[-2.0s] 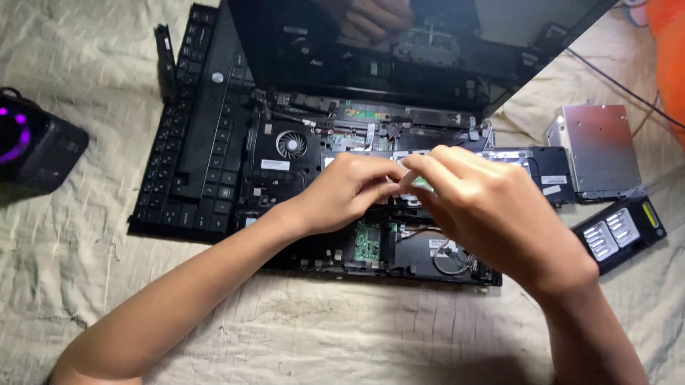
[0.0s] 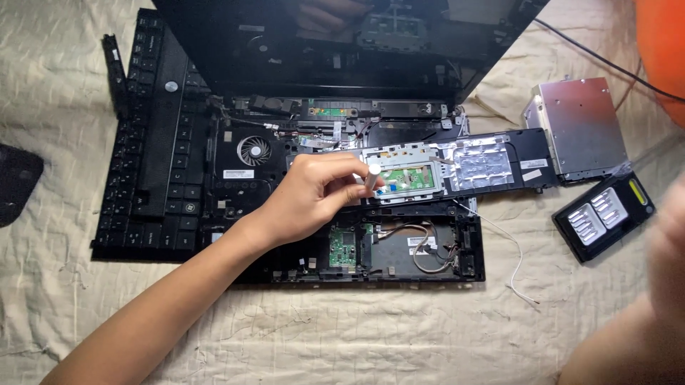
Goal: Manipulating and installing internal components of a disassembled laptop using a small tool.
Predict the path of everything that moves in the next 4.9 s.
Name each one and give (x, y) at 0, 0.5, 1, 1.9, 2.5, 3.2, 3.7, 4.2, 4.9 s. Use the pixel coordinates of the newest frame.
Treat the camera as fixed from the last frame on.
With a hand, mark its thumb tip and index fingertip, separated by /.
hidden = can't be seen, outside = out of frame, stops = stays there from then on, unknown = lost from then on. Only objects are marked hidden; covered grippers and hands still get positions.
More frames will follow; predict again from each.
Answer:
left hand: (365, 192)/(378, 189) (353, 199)/(373, 191) (366, 203)/(365, 194) (368, 198)/(374, 194) (371, 197)/(376, 197) (366, 196)/(375, 191) (360, 200)/(367, 195) (351, 214)/(367, 195) (351, 216)/(365, 196)

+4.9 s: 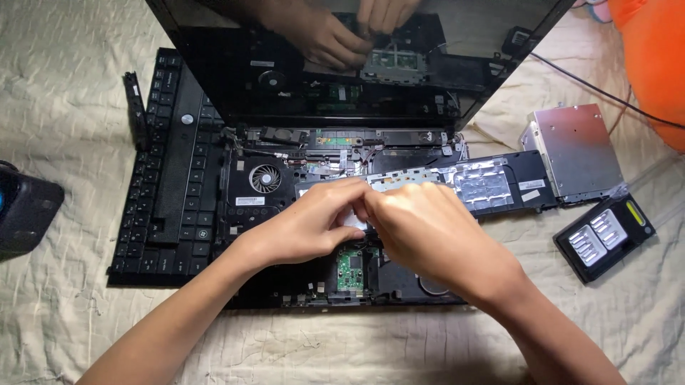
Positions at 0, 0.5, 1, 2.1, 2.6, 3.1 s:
black laptop palm rest with touchpad: (428, 185) (428, 185) (428, 185) (418, 182) (364, 248) (70, 231)
left hand: (356, 237)/(368, 217) (362, 237)/(373, 205) (360, 235)/(372, 202) (368, 182)/(369, 166) (314, 225)/(309, 232) (32, 303)/(23, 298)
right hand: (381, 220)/(386, 214) (377, 205)/(386, 224) (380, 208)/(388, 222) unknown

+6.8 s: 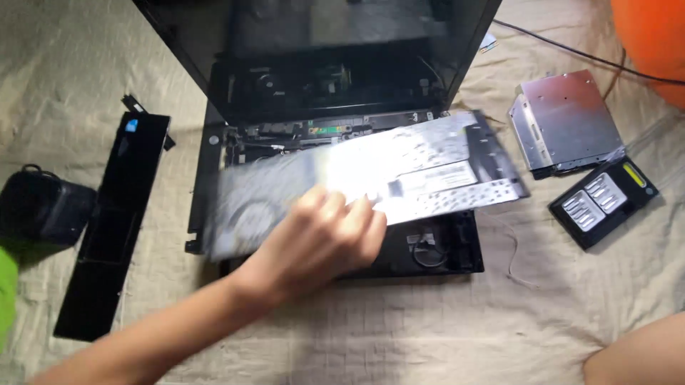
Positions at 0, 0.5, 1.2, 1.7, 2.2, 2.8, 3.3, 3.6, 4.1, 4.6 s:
small white precision screwdriver: hidden hidden (625, 92) (564, 102) (460, 135) (455, 143) (455, 146) (455, 147) (454, 150) hidden
black laptop keyboard with silver back: (359, 182) (363, 180) (376, 173) (373, 176) (371, 183) stops
left hand: (354, 216)/(348, 231) (345, 226)/(350, 188) (282, 192)/(285, 163) (289, 238)/(297, 229) (322, 258)/(335, 225) (321, 258)/(336, 226) (322, 258)/(335, 227) (322, 256)/(336, 225) (320, 256)/(334, 226) (331, 242)/(336, 216)

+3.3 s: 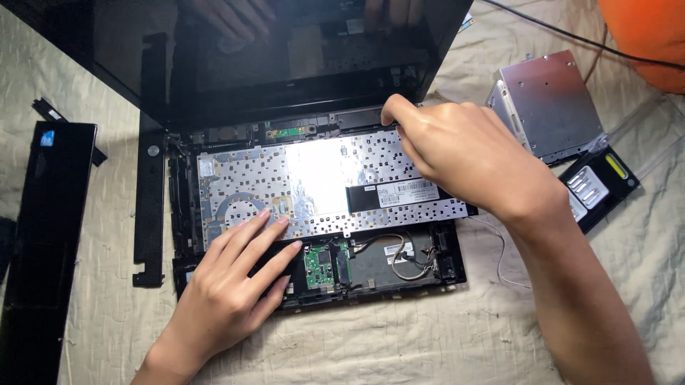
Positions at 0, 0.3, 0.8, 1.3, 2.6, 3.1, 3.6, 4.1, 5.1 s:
left hand: (284, 280)/(295, 245) (284, 277)/(295, 242) (282, 277)/(294, 244) (291, 264)/(294, 235) (354, 216)/(335, 160) stops
right hand: (409, 135)/(403, 118) (412, 143)/(397, 123) (407, 134)/(416, 131) (413, 146)/(397, 132) (410, 144)/(383, 142) (410, 152)/(377, 135) (407, 131)/(398, 125) (414, 135)/(385, 138) (412, 136)/(387, 134)

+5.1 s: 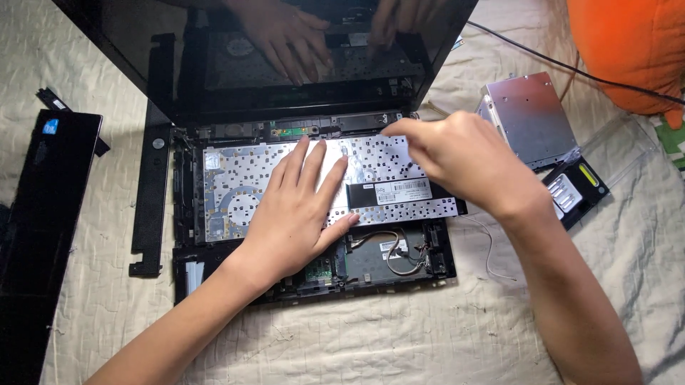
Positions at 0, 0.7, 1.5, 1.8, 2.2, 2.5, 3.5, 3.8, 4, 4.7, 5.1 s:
right hand: (416, 141)/(393, 139) (419, 151)/(396, 128) (415, 153)/(391, 133) (425, 160)/(390, 125) (421, 150)/(405, 123) (411, 144)/(419, 137) (412, 151)/(415, 141) (420, 157)/(412, 136) (415, 151)/(414, 139) (398, 160)/(390, 138) (374, 160)/(368, 139)

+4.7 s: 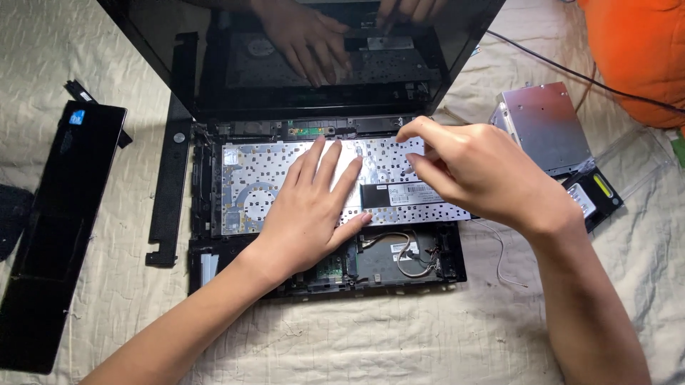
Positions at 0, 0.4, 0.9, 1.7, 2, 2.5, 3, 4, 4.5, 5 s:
small white precision screwdriver: hidden hidden hidden (378, 159) (385, 155) (394, 150) (417, 156) (380, 150) (371, 147) (370, 150)
left hand: (369, 212)/(356, 157) (370, 212)/(356, 155) (370, 211)/(355, 154) (368, 206)/(353, 164) (385, 173)/(388, 162) (379, 183)/(392, 157) (381, 179)/(385, 168) (384, 166)/(392, 160) (375, 159)/(381, 156) (368, 168)/(376, 161)
right hand: (417, 161)/(410, 138) (393, 160)/(388, 138) (389, 162)/(386, 142) (379, 154)/(392, 142) (377, 149)/(398, 142) (406, 144)/(416, 143) (409, 137)/(417, 132) unknown

